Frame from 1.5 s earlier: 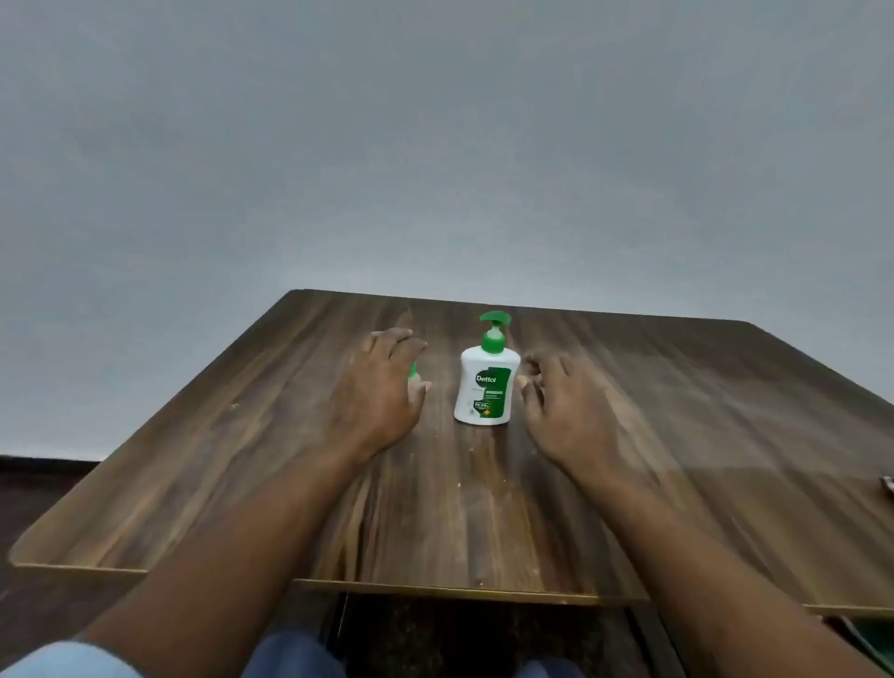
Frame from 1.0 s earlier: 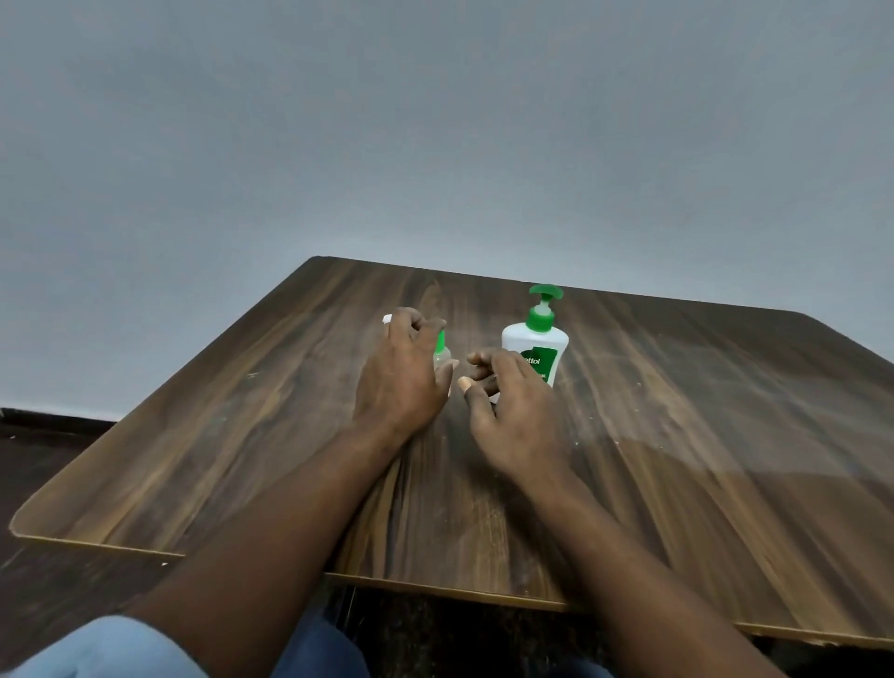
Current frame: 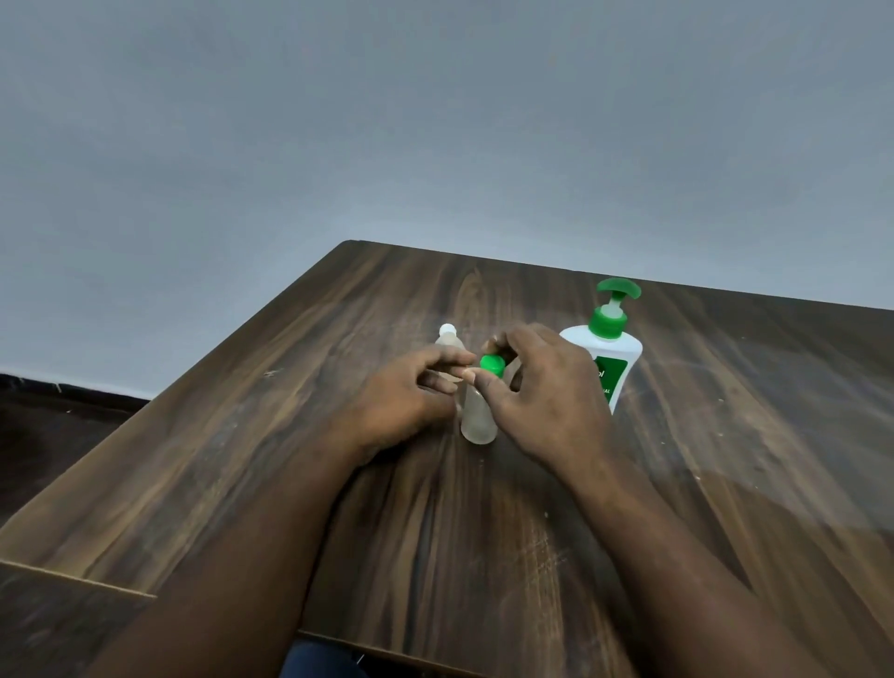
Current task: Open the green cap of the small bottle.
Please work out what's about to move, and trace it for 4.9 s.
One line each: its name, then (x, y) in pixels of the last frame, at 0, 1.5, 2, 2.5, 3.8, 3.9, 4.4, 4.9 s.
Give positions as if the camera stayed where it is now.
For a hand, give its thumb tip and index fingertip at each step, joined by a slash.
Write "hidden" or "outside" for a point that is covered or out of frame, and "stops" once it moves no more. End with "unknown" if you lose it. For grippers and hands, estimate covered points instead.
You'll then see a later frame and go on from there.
small white-capped bottle: (450, 350) (399, 361) stops
left hand: (459, 407)/(478, 367) (409, 386)/(393, 348) (427, 415)/(441, 374) (496, 420)/(487, 405) stops

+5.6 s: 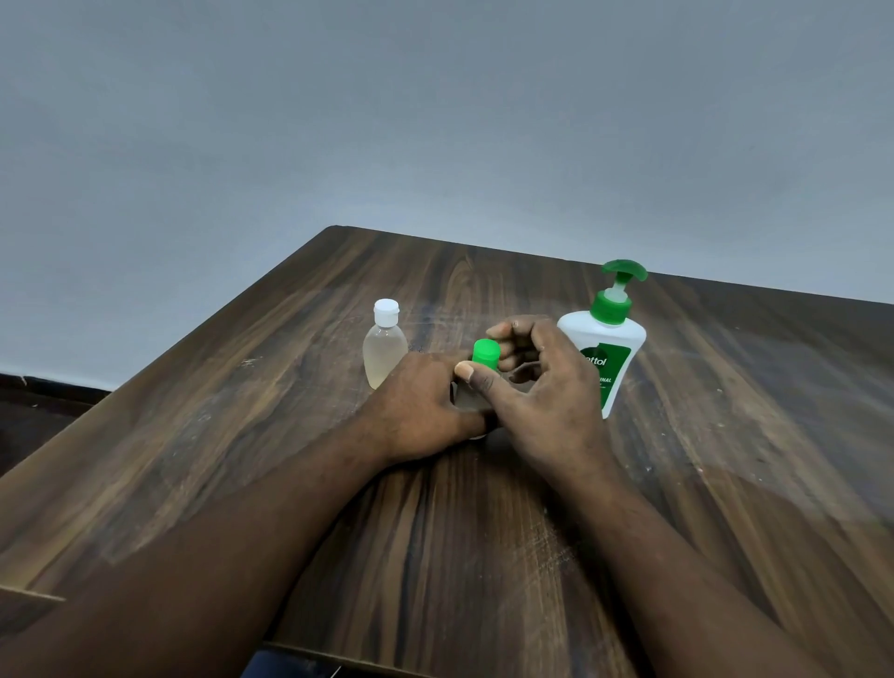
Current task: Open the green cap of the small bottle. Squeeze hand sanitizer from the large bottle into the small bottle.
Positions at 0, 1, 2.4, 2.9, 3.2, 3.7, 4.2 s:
small clear bottle with threaded neck: (472, 398) (471, 398) (432, 358) (435, 358) (444, 365) (484, 355) (553, 308)
green screw cap: (486, 351) (485, 352) (468, 394) hidden hidden hidden hidden
left hand: (489, 412)/(481, 401) (493, 412)/(485, 394) (454, 376)/(443, 352) (454, 377)/(445, 354) (474, 382)/(452, 368) (529, 368)/(485, 324) (585, 311)/(558, 274)
right hand: (462, 365)/(497, 333) (473, 372)/(499, 329) (458, 400)/(462, 366) (455, 399)/(450, 354) (504, 363)/(504, 338) (605, 297)/(654, 278) (566, 347)/(635, 241)

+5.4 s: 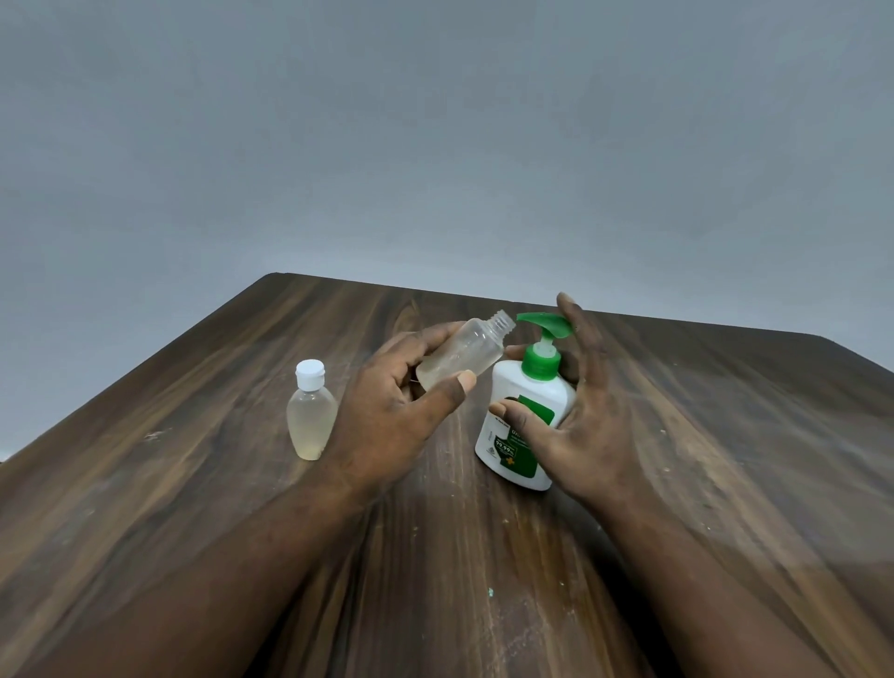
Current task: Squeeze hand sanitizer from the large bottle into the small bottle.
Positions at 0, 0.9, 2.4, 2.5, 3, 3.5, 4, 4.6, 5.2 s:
left hand: (465, 372)/(458, 322) (471, 391)/(458, 344) (448, 355)/(457, 364) (450, 358)/(460, 363) (441, 357)/(459, 364) (432, 348)/(453, 360) (435, 354)/(455, 369) (430, 350)/(455, 368) (429, 348)/(456, 366)
right hand: (491, 405)/(565, 300) (503, 402)/(548, 307) (500, 387)/(542, 313) (500, 390)/(542, 307) (502, 386)/(540, 314) (498, 385)/(537, 306) (501, 378)/(540, 320) (499, 374)/(542, 319) (494, 374)/(541, 313)

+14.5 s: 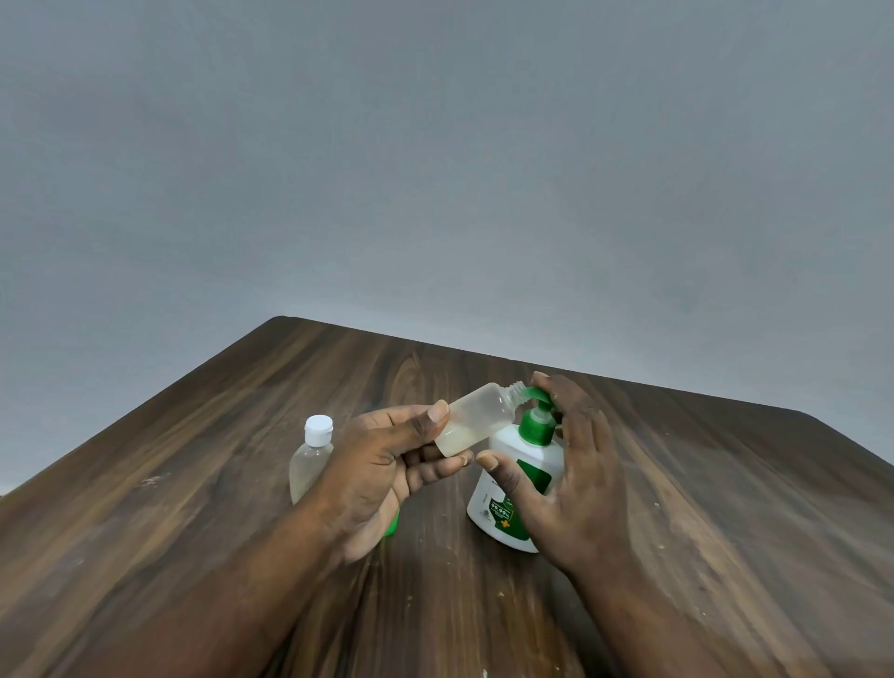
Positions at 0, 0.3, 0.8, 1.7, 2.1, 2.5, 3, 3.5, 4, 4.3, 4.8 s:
right hand: (492, 446)/(540, 382) (483, 455)/(542, 383) (486, 449)/(540, 381) (503, 450)/(539, 378) (500, 454)/(540, 387) (511, 446)/(541, 378) (499, 451)/(540, 389) (507, 438)/(540, 379) (505, 447)/(540, 384) (513, 438)/(541, 379) (501, 451)/(540, 385)

